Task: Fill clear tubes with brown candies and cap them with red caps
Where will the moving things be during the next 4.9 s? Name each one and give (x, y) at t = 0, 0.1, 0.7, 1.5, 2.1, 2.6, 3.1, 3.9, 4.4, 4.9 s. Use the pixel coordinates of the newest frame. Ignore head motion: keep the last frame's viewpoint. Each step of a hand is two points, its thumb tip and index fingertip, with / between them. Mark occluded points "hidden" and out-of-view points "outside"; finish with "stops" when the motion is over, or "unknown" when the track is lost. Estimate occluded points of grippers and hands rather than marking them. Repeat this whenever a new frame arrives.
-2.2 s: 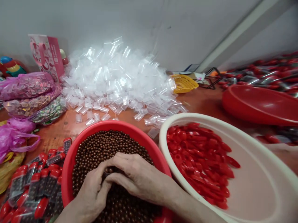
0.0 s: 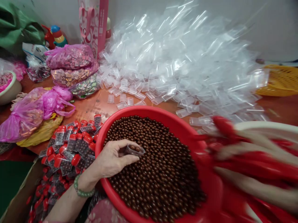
clear tube of brown candies: (135, 151) (134, 150) (129, 147) (143, 162) (145, 167) (148, 173) (144, 171) (143, 176) (140, 170) (136, 168)
handful of red caps: hidden (188, 141) (155, 135) (158, 135) stops
red cap: hidden hidden hidden (147, 153) (160, 172) (159, 175) (175, 184) (157, 173) (163, 177) (150, 165)
left hand: (141, 159)/(143, 151) (141, 159)/(143, 152) (135, 152)/(137, 148) (148, 170)/(153, 166) (165, 183)/(157, 172) (169, 191)/(159, 181) (159, 184)/(157, 179) (152, 187)/(144, 187) (149, 180)/(151, 176) (150, 176)/(148, 175)

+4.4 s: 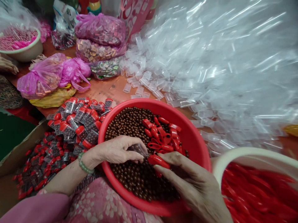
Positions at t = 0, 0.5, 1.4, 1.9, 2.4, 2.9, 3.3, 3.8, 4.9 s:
clear tube of brown candies: (139, 151) (137, 148) (138, 148) (140, 147) (140, 147) (134, 141) (135, 143) stops
red cap: (158, 162) (152, 149) (146, 146) (147, 143) (145, 144) (140, 137) stops
left hand: (144, 160)/(147, 158) (147, 157)/(145, 156) (147, 150)/(149, 150) (145, 149)/(143, 148) (143, 150)/(142, 147) (142, 137)/(147, 140) (147, 138)/(149, 140) (146, 134)/(141, 140) (145, 132)/(141, 142)
right hand: (155, 166)/(155, 163) (147, 154)/(148, 148) (147, 149)/(141, 141) (148, 145)/(144, 140) (139, 151)/(141, 140) (143, 141)/(139, 130) (139, 130)/(134, 127) (125, 148)/(135, 123) (121, 155)/(136, 127)

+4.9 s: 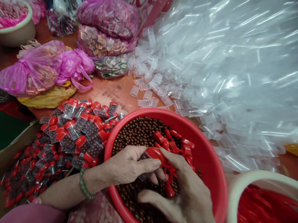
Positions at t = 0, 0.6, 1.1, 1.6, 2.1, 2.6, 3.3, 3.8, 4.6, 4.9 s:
clear tube of brown candies: (145, 164) (145, 169) (139, 168) (108, 147) (104, 113) (100, 89) stops
handful of red caps: (175, 144) (175, 144) (175, 144) (175, 144) (175, 144) (175, 144) (175, 144) (175, 144) (175, 144) (174, 180)
red cap: (154, 154) (152, 160) (143, 159) (117, 146) (110, 99) (100, 84) stops
handful of clear tubes: hidden hidden hidden hidden hidden hidden (175, 109) (199, 92) (133, 134) (143, 144)
left hand: (175, 165)/(163, 171) (159, 143)/(156, 174) (144, 146)/(143, 161) (122, 133)/(125, 141) (124, 94)/(122, 90) (139, 103)/(145, 87) (174, 113)/(191, 98) (217, 95)/(224, 82) (160, 136)/(170, 132) (178, 148)/(184, 131)
right hand: (135, 185)/(154, 148) (135, 166)/(150, 147) (133, 167)/(142, 148) (153, 161)/(155, 141) (203, 112)/(196, 111) unknown

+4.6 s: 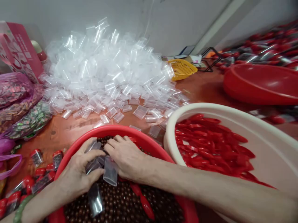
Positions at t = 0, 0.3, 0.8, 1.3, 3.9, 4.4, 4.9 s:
handful of red caps: (139, 192) (145, 195) (160, 183) stops
handful of clear tubes: (101, 166) (114, 167) (104, 178) (110, 189) (103, 165) stops
handful of clear tubes: hidden hidden hidden hidden (157, 108) (156, 107) (140, 120)
left hand: (101, 168)/(107, 156) (117, 171)/(115, 144) (111, 152)/(113, 148) (107, 177)/(116, 184) (152, 115)/(145, 101) unknown
right hand: (110, 162)/(107, 155) (132, 170)/(124, 160) (120, 173)/(106, 157) (119, 207)/(105, 182) unknown

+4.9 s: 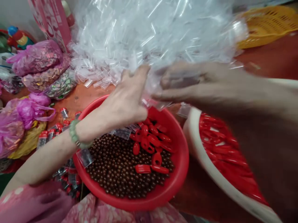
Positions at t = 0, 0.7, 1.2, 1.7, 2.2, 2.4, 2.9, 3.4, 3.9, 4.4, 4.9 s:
handful of clear tubes: (156, 87) (116, 110) (126, 109) stops
empty clear tube: (85, 157) (85, 157) (92, 147) (90, 142) (85, 127) (84, 124) (102, 121) (88, 137) (95, 133) (97, 130) (97, 130)
clear tube of brown candies: hidden hidden hidden hidden (92, 144) (92, 145) (102, 144) (113, 143) (121, 144) (107, 146) (103, 161)
left hand: (141, 107)/(150, 76) (93, 158)/(95, 151) (87, 148)/(93, 150) (94, 143)/(99, 143) (92, 124)/(96, 124) (77, 117)/(88, 119) (107, 125)/(108, 116) (88, 139)/(93, 132) (95, 149)/(98, 135) (93, 151)/(97, 133) (110, 161)/(116, 153)

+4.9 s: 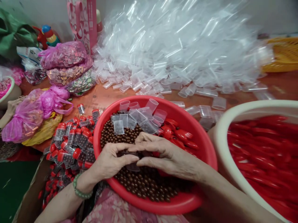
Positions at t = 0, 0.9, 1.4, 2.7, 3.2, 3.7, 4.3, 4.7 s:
clear tube of brown candies: (132, 157) (136, 149) (131, 146) (130, 156) (132, 160) (135, 155) (130, 152) (122, 149)
red cap: hidden hidden hidden hidden hidden (169, 163) (144, 153) (138, 152)
left hand: (139, 158)/(144, 152) (137, 145)/(128, 125) (141, 149)/(147, 139) (136, 160)/(140, 162) (140, 169)/(148, 163) (143, 162)/(148, 157) (149, 157)/(146, 153) (140, 147)/(134, 148)
right hand: (136, 159)/(127, 155) (136, 152)/(135, 149) (140, 150)/(133, 137) (129, 162)/(144, 157) (155, 168)/(149, 151) (168, 168)/(162, 164) (144, 161)/(138, 154) (141, 161)/(138, 159)

